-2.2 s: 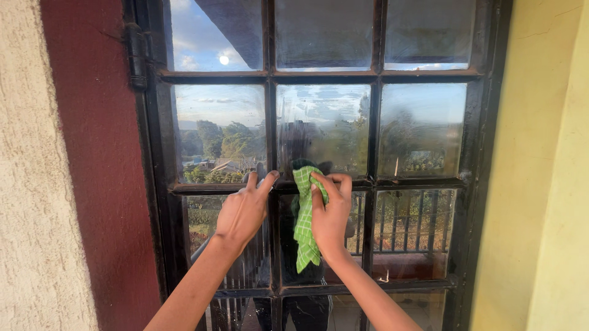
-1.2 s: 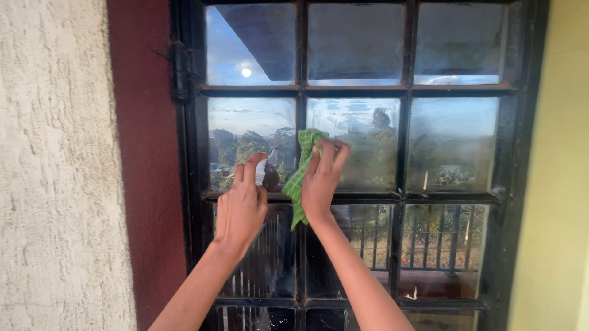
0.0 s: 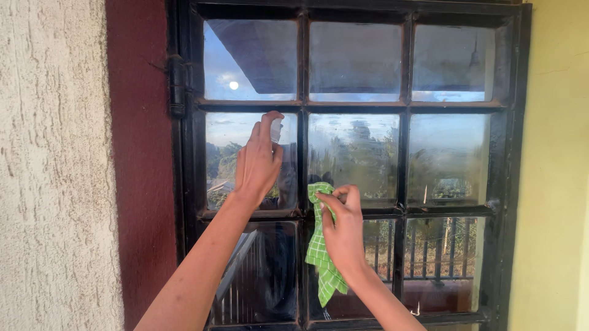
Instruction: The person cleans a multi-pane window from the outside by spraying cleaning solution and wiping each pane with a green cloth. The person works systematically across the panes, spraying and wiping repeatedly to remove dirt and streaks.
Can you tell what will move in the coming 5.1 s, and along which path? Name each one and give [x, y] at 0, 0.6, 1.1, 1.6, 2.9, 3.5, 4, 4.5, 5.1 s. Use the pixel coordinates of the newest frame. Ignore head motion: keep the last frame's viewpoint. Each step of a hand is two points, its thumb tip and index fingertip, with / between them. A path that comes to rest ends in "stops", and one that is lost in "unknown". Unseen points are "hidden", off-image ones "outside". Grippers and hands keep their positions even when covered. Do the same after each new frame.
small white spray bottle: [275, 133] [222, 125] [231, 163] [215, 204] [192, 202] [179, 200] [173, 204] [185, 210] [172, 201]
green checked cloth: [323, 245] [326, 240] [284, 194] [285, 190] [290, 239] [249, 243] [229, 262] [241, 257] [205, 256]
left hand: [273, 145]/[276, 115] [220, 137]/[217, 106] [222, 172]/[231, 148] [205, 216]/[216, 189] [183, 218]/[190, 183] [172, 215]/[174, 180] [168, 220]/[170, 185] [176, 227]/[181, 196] [169, 216]/[167, 183]
right hand: [325, 208]/[318, 194] [331, 203]/[328, 191] [293, 159]/[290, 147] [287, 163]/[277, 151] [264, 226]/[258, 210] [232, 229]/[223, 218] [229, 240]/[211, 224] [251, 227]/[231, 213] [188, 229]/[183, 215]

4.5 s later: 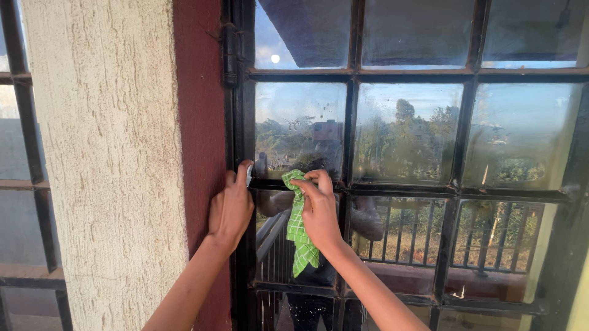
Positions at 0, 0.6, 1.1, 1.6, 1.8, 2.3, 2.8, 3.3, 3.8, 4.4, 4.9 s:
small white spray bottle: [248, 178] [240, 168] [244, 163] [287, 179] [312, 186] [334, 183] [319, 186] [308, 186] [348, 189] [307, 190] [301, 193]
green checked cloth: [300, 223] [265, 221] [287, 205] [359, 213] [350, 254] [404, 257] [351, 217] [356, 246] [390, 255] [352, 237] [350, 239]
left hand: [241, 193]/[244, 165] [236, 183]/[236, 152] [239, 178]/[239, 144] [279, 193]/[285, 161] [305, 201]/[310, 169] [335, 197]/[334, 169] [317, 200]/[316, 170] [304, 202]/[308, 169] [336, 202]/[350, 175] [301, 204]/[306, 171] [297, 207]/[302, 174]
right hand: [308, 196]/[291, 183] [249, 196]/[245, 183] [266, 197]/[255, 174] [326, 197]/[330, 188] [352, 217]/[351, 213] [404, 233]/[392, 203] [343, 192]/[335, 177] [360, 197]/[357, 197] [393, 213]/[387, 199] [350, 196]/[351, 182] [349, 204]/[349, 188]

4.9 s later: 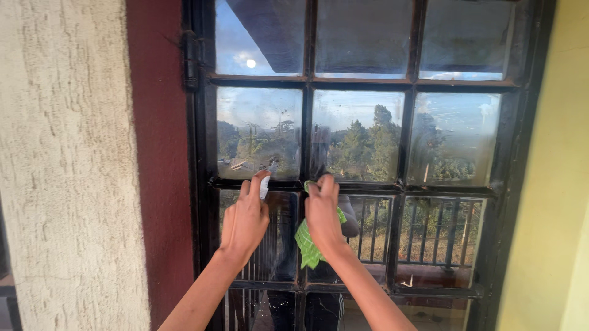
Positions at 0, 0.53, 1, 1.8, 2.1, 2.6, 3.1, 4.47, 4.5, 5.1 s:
small white spray bottle: [263, 189] [260, 193] [250, 192] [295, 106] [322, 38] outside [358, 13] [314, 8] [316, 9] [352, 8]
green checked cloth: [312, 234] [289, 244] [319, 210] [321, 235] [358, 225] [406, 207] [441, 46] [354, 47] [356, 49] [379, 19]
left hand: [259, 203]/[264, 171] [255, 209]/[258, 175] [255, 205]/[252, 171] [297, 121]/[296, 84] [323, 55]/[325, 19] [343, 3]/outside [343, 31]/outside [307, 31]/outside [308, 30]/outside [343, 27]/outside
right hand: [312, 201]/[313, 185] [294, 197]/[296, 190] [330, 168]/[337, 167] [331, 216]/[330, 197] [368, 212]/[370, 195] [420, 195]/[430, 175] [459, 25]/[489, 0] [332, 52]/[332, 24] [335, 54]/[333, 28] [351, 17]/outside

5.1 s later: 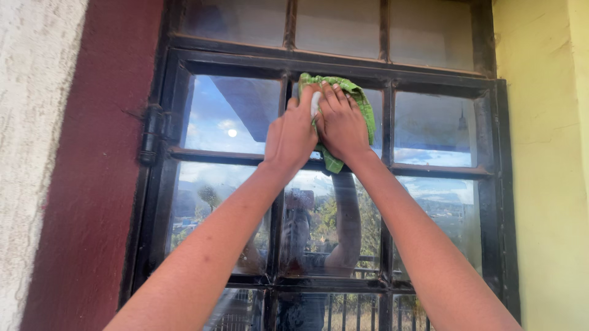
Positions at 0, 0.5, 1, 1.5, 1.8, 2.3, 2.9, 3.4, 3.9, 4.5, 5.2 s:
small white spray bottle: [315, 105] [285, 112] [291, 106] [290, 113] [309, 119] [380, 128] [408, 105] [391, 88] [454, 79] [422, 69] [394, 91]
green checked cloth: [343, 115] [379, 118] [357, 167] [319, 181] [372, 180] [436, 201] [470, 210] [497, 189] [519, 175] [544, 154] [436, 122]
left hand: [308, 121]/[312, 88] [278, 133]/[286, 95] [283, 128]/[293, 88] [284, 136]/[292, 95] [302, 141]/[312, 101] [367, 148]/[385, 107] [389, 125]/[406, 94] [376, 105]/[387, 75] [428, 106]/[452, 61] [409, 97]/[416, 57] [382, 110]/[396, 74]
right hand: [316, 112]/[321, 90] [354, 109]/[380, 90] [329, 153]/[342, 154] [292, 176]/[305, 162] [351, 174]/[370, 167] [435, 177]/[442, 189] [498, 181]/[486, 205] [536, 160]/[514, 180] [567, 144]/[539, 160] [584, 124]/[568, 129] [411, 114]/[415, 92]

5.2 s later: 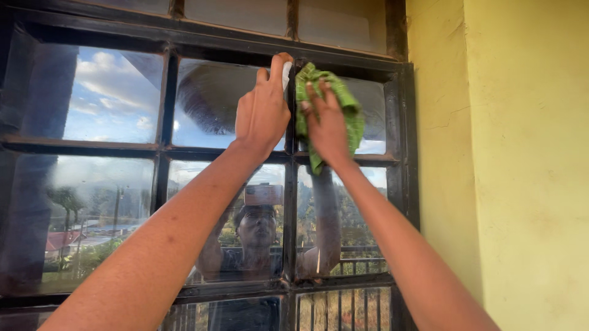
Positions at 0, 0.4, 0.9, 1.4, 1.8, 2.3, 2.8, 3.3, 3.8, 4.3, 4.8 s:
small white spray bottle: [285, 76] [293, 81] [282, 105] [297, 136] [321, 130] [351, 123] [367, 130] [352, 116] [295, 98] [292, 104] [293, 107]
green checked cloth: [331, 110] [330, 155] [351, 169] [347, 172] [364, 171] [401, 178] [408, 177] [389, 163] [324, 170] [324, 168] [377, 167]
left hand: [278, 95]/[285, 59] [282, 104]/[293, 64] [267, 125]/[281, 86] [277, 155]/[297, 127] [277, 152]/[300, 126] [336, 148]/[351, 115] [352, 149]/[365, 114] [337, 141]/[351, 108] [281, 118]/[297, 86] [279, 125]/[294, 93] [279, 128]/[296, 94]
right hand: [309, 102]/[314, 82] [312, 150]/[320, 145] [332, 148]/[336, 148] [359, 144]/[351, 148] [378, 144]/[370, 151] [417, 157]/[416, 156] [426, 155]/[420, 154] [381, 142]/[385, 138] [304, 147]/[309, 152] [314, 151]/[319, 148] [363, 151]/[372, 134]

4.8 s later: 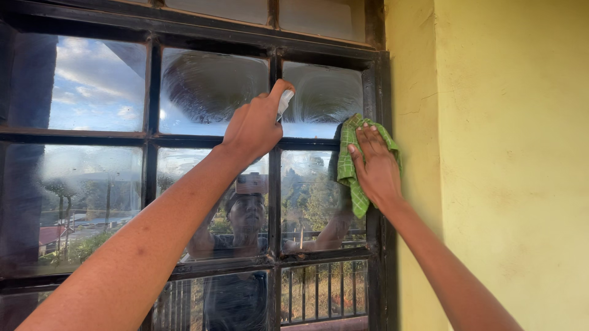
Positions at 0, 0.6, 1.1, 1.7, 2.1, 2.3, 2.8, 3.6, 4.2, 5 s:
small white spray bottle: [283, 104] [272, 101] [221, 81] [243, 84] [267, 73] [271, 61] [268, 62] [230, 98] [269, 124] [153, 97]
green checked cloth: [364, 161] [350, 101] [298, 94] [298, 104] [311, 152] [312, 151] [310, 153] [304, 135] [328, 183] [274, 175]
left hand: [271, 124]/[286, 92] [259, 120]/[275, 88] [213, 102]/[224, 69] [235, 104]/[244, 74] [262, 90]/[264, 60] [269, 80]/[268, 51] [261, 81]/[266, 50] [225, 117]/[232, 82] [260, 141]/[269, 116] [152, 121]/[154, 82]
right hand: [352, 146]/[360, 130] [335, 80]/[355, 61] [268, 93]/[277, 67] [273, 91]/[284, 71] [290, 142]/[288, 114] [292, 143]/[289, 115] [290, 140]/[287, 113] [273, 132]/[278, 116] [327, 151]/[323, 139] [250, 148]/[255, 144]

